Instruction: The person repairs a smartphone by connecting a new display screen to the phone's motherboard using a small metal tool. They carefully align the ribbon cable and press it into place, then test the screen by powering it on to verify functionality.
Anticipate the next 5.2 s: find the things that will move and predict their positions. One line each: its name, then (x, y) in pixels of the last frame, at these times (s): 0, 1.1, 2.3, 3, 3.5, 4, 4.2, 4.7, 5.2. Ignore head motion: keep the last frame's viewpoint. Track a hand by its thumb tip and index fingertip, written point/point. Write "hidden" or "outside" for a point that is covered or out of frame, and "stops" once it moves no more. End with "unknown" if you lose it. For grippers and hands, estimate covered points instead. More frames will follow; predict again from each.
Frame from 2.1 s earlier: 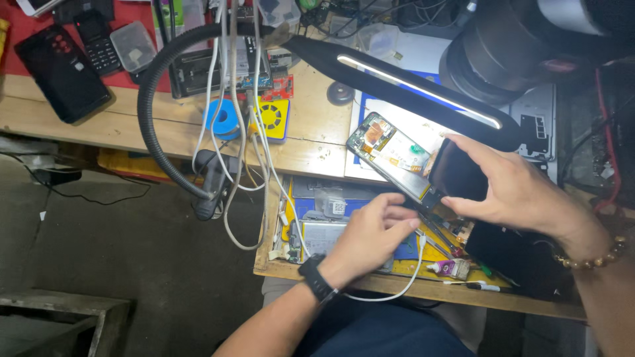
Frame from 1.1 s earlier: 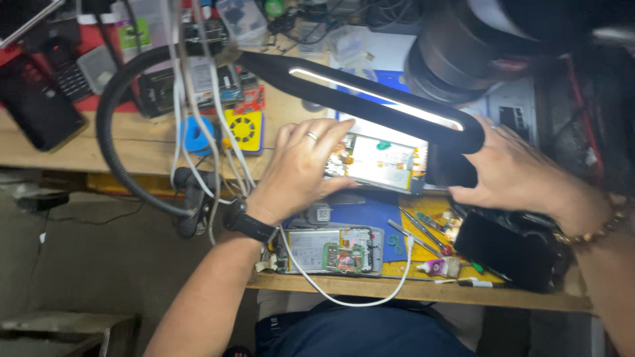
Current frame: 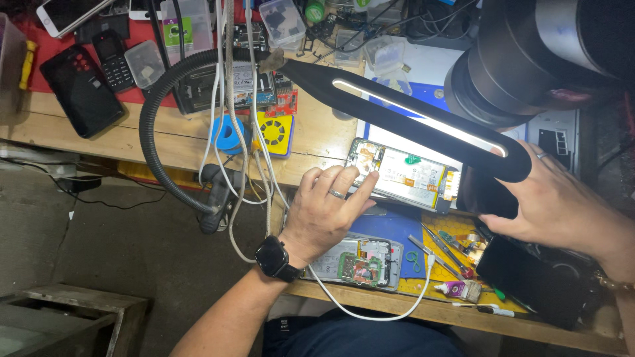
black replacement display screen with ribbon cable: (498, 196) (517, 201) stops
left hand: (371, 204)/(373, 173) (370, 201)/(375, 175) (372, 199)/(373, 174) (371, 198)/(370, 173) (361, 198)/(369, 171) stops
right hand: (487, 221)/(485, 158) (398, 197)/(389, 182) (396, 200)/(388, 179) (394, 198)/(387, 179) (393, 198)/(386, 180) (394, 180)/(385, 159) (394, 182)/(382, 161) (381, 189)/(376, 161) (375, 202)/(382, 169)

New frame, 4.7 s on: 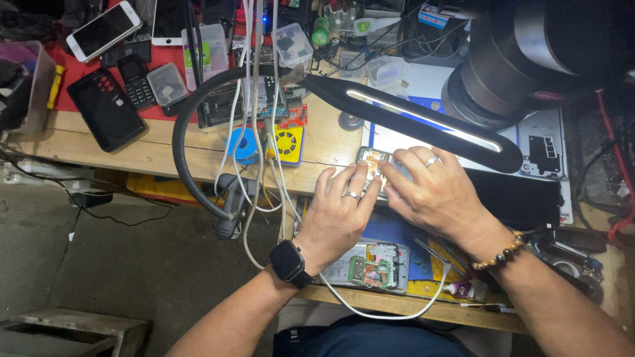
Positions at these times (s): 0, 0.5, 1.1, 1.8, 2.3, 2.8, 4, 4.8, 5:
opened smartphone body with exposed battery and motherboard: (400, 177) (405, 178) (414, 182) (414, 180) (426, 190) (423, 177) (422, 184) stops
black replacement display screen with ribbon cable: (514, 199) (514, 199) (505, 196) (501, 187) (461, 199) (428, 176) (421, 185) stops
white charging cable: (351, 309) (351, 309) (351, 309) (351, 309) (351, 309) (361, 306) (411, 259) (409, 260) (418, 256)
left hand: (365, 203)/(373, 174) (366, 202)/(374, 173) (377, 213)/(381, 180) (388, 212)/(386, 170) (426, 219)/(460, 157) (391, 198)/(425, 139) (387, 199)/(423, 144) stops
right hand: (387, 192)/(382, 166) (382, 205)/(388, 173) (504, 233)/(514, 175) (494, 221)/(506, 166) (449, 231)/(466, 172) (431, 274)/(447, 269) (468, 217)/(472, 207) (471, 218)/(467, 209) (476, 216)/(476, 208)

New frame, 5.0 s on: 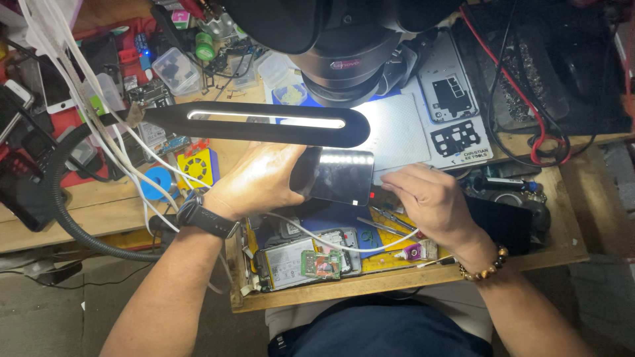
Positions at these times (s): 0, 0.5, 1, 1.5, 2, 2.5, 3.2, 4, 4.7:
opened smartphone body with exposed battery and motherboard: (322, 176) (321, 174) (325, 173) (303, 178) (303, 178) (303, 178) (314, 176) stops
black replacement display screen with ribbon cable: (327, 176) (330, 174) (359, 168) (419, 175) (428, 173) (428, 173) (419, 173) (417, 178) (415, 176)
white charging cable: (334, 246) (336, 249) (328, 283) stops
left hand: (304, 192)/(319, 136) (305, 198)/(319, 140) (341, 204)/(344, 126) (401, 202)/(395, 148) (418, 213)/(421, 124) (364, 235)/(360, 228) (362, 193)/(375, 188) (370, 193)/(382, 186) (372, 191)/(383, 183)
right hand: (389, 187)/(386, 180) (385, 187)/(388, 166) (382, 217)/(409, 130) (421, 200)/(421, 133) (434, 197)/(437, 138) (434, 205)/(434, 145) (429, 202)/(427, 144) (425, 209)/(423, 155) (424, 206)/(424, 151)

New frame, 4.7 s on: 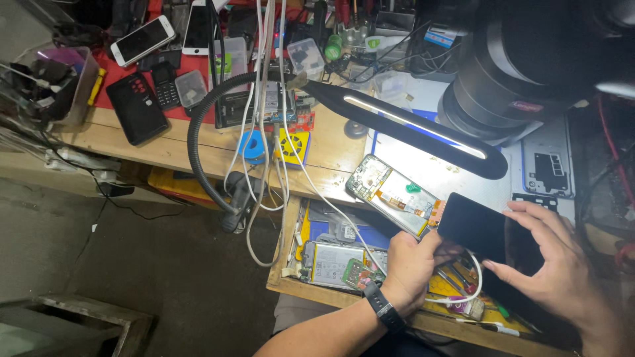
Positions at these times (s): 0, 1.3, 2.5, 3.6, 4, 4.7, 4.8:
black replacement display screen with ribbon cable: (490, 233) (482, 229) (476, 224) (481, 223) (481, 220) (479, 204) (480, 202)
left hand: (441, 230)/(454, 227) (430, 235)/(439, 240) (432, 234)/(434, 241) stops
right hand: (489, 265)/(510, 212) (483, 262)/(499, 209) (477, 256)/(494, 201) (483, 251)/(500, 204) (486, 248)/(499, 202) (488, 232)/(501, 197) (484, 241)/(493, 226)

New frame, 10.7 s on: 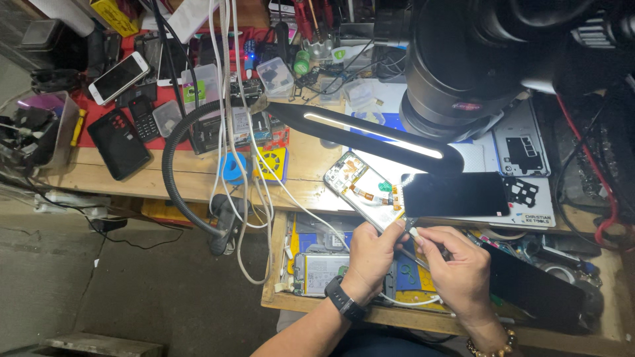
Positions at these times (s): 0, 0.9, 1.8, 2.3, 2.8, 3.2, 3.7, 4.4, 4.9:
right hand: (422, 240)/(419, 230) (424, 240)/(421, 230) (415, 240)/(419, 226) (411, 237)/(415, 225) stops

